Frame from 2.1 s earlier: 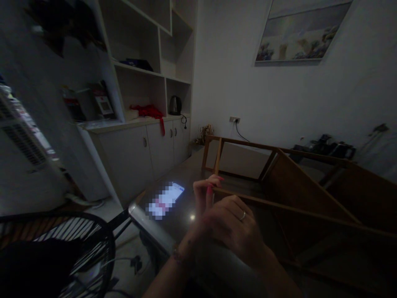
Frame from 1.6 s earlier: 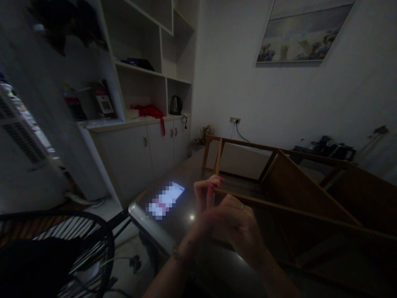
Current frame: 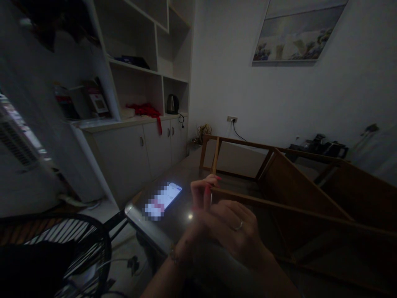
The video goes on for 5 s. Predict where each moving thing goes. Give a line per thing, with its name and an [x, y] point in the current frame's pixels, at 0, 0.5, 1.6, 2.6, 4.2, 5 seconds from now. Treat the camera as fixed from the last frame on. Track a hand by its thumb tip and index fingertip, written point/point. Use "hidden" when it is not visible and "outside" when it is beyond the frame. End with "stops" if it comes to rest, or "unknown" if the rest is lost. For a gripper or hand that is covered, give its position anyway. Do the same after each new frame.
wooden ladder-like side frame: [294, 235] [297, 236] [296, 235] [298, 237] hidden [325, 255]
right hand: [208, 217]/[195, 210] [202, 225]/[197, 217] [206, 218]/[198, 213] [210, 219]/[200, 213] [210, 226]/[205, 211] [242, 221]/[240, 204]

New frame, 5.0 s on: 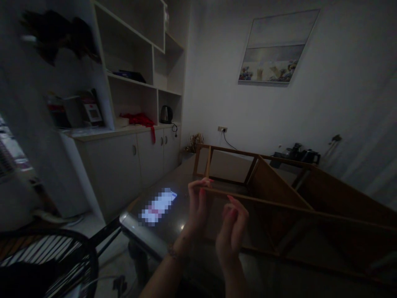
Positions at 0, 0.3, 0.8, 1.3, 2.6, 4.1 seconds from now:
wooden ladder-like side frame: [288, 232] [286, 231] [280, 227] stops
right hand: [230, 213]/[228, 199] [224, 217]/[221, 207] [210, 213]/[204, 206] [208, 215]/[204, 205] [203, 208]/[198, 207] [200, 206]/[198, 207]

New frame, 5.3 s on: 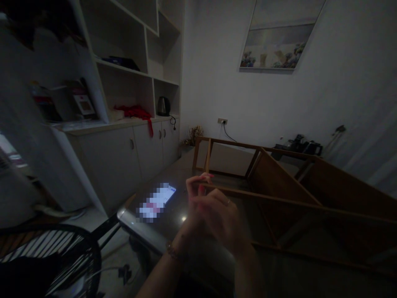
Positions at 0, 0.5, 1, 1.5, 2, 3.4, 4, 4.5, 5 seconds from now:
right hand: [202, 206]/[191, 202] [201, 206]/[195, 203] [202, 206]/[199, 207] [203, 207]/[199, 205] [200, 208]/[197, 212] [199, 207]/[192, 208] [204, 209]/[200, 206] [205, 206]/[200, 210] [201, 205]/[193, 199]

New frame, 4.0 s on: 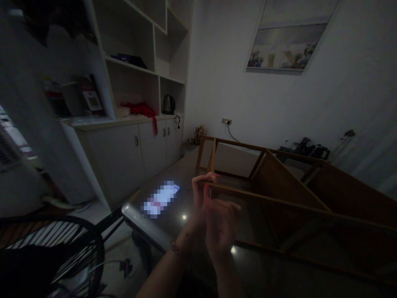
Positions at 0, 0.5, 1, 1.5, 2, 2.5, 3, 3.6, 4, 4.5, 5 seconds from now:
wooden ladder-like side frame: [294, 228] [294, 228] [294, 228] [295, 228] [294, 228] [296, 229] [296, 232] [304, 238] [304, 237] [303, 240] [309, 244]
right hand: [210, 209]/[206, 205] [211, 206]/[206, 210] [207, 205]/[199, 198] [201, 208]/[199, 212] [210, 210]/[204, 206] [210, 209]/[207, 211] [225, 216]/[222, 218] unknown

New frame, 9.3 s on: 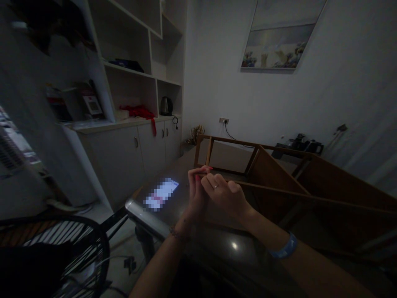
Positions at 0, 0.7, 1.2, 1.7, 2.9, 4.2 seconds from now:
wooden ladder-like side frame: [288, 221] [289, 221] [290, 221] [290, 220] [300, 225] outside
left hand: [197, 176]/[203, 172] [198, 176]/[203, 173] [198, 176]/[203, 173] [198, 176]/[203, 173] [195, 179]/[202, 172] [188, 182]/[210, 178]
right hand: [209, 180]/[207, 184] [204, 177]/[209, 182] [208, 185]/[207, 188] [230, 213]/[231, 204] unknown

